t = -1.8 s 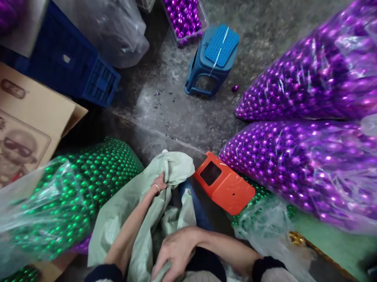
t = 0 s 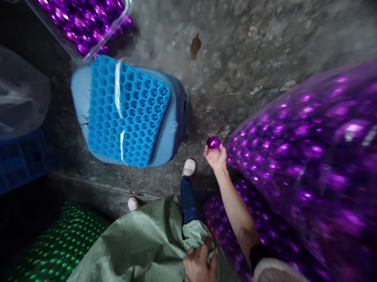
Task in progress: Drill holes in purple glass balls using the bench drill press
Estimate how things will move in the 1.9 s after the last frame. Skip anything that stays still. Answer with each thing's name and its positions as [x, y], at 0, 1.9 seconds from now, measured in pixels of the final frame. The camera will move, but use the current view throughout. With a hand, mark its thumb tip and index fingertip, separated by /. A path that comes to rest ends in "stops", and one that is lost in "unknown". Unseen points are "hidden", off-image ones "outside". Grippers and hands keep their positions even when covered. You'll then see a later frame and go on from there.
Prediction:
pale green woven sack: [147, 243] outside
left hand: [212, 251]/[212, 238] outside

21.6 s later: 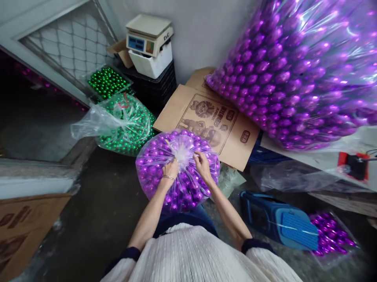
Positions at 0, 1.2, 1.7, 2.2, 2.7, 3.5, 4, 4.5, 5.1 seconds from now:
small clear bag of purple balls: [178, 171] [170, 174] [173, 176] [173, 179] [172, 179] [173, 176] [173, 178] [170, 177] [174, 172]
yellow tie strip: [171, 146] [187, 163] [179, 158] [174, 173] [168, 161] [171, 165] [173, 166] [160, 154] [177, 159]
right hand: [195, 154]/[194, 152] [197, 155]/[198, 165] [183, 155]/[187, 157] [179, 175]/[186, 179] [182, 161]/[179, 158] [176, 170]/[175, 170] [179, 168]/[178, 177] [164, 159]/[170, 166] [187, 165]/[185, 164]

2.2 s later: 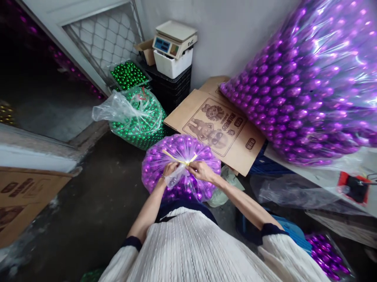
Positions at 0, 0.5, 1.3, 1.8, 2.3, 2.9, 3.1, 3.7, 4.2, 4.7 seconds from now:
yellow tie strip: [184, 161] [179, 150] [180, 156] [184, 154] [175, 140] [188, 149] [186, 149] [184, 147] [178, 151] [178, 151]
left hand: [180, 168]/[182, 169] [165, 165]/[169, 164] [176, 168]/[177, 166] [178, 165]/[180, 162] [177, 168]/[181, 164] [179, 164]/[183, 160] stops
right hand: [188, 163]/[194, 168] [191, 152]/[189, 149] [184, 160]/[182, 161] [191, 156]/[187, 165] [178, 146]/[181, 153] [196, 155]/[194, 156] [193, 155]/[189, 155] [190, 155]/[188, 156] [194, 133]/[191, 134] [188, 155]/[185, 156]

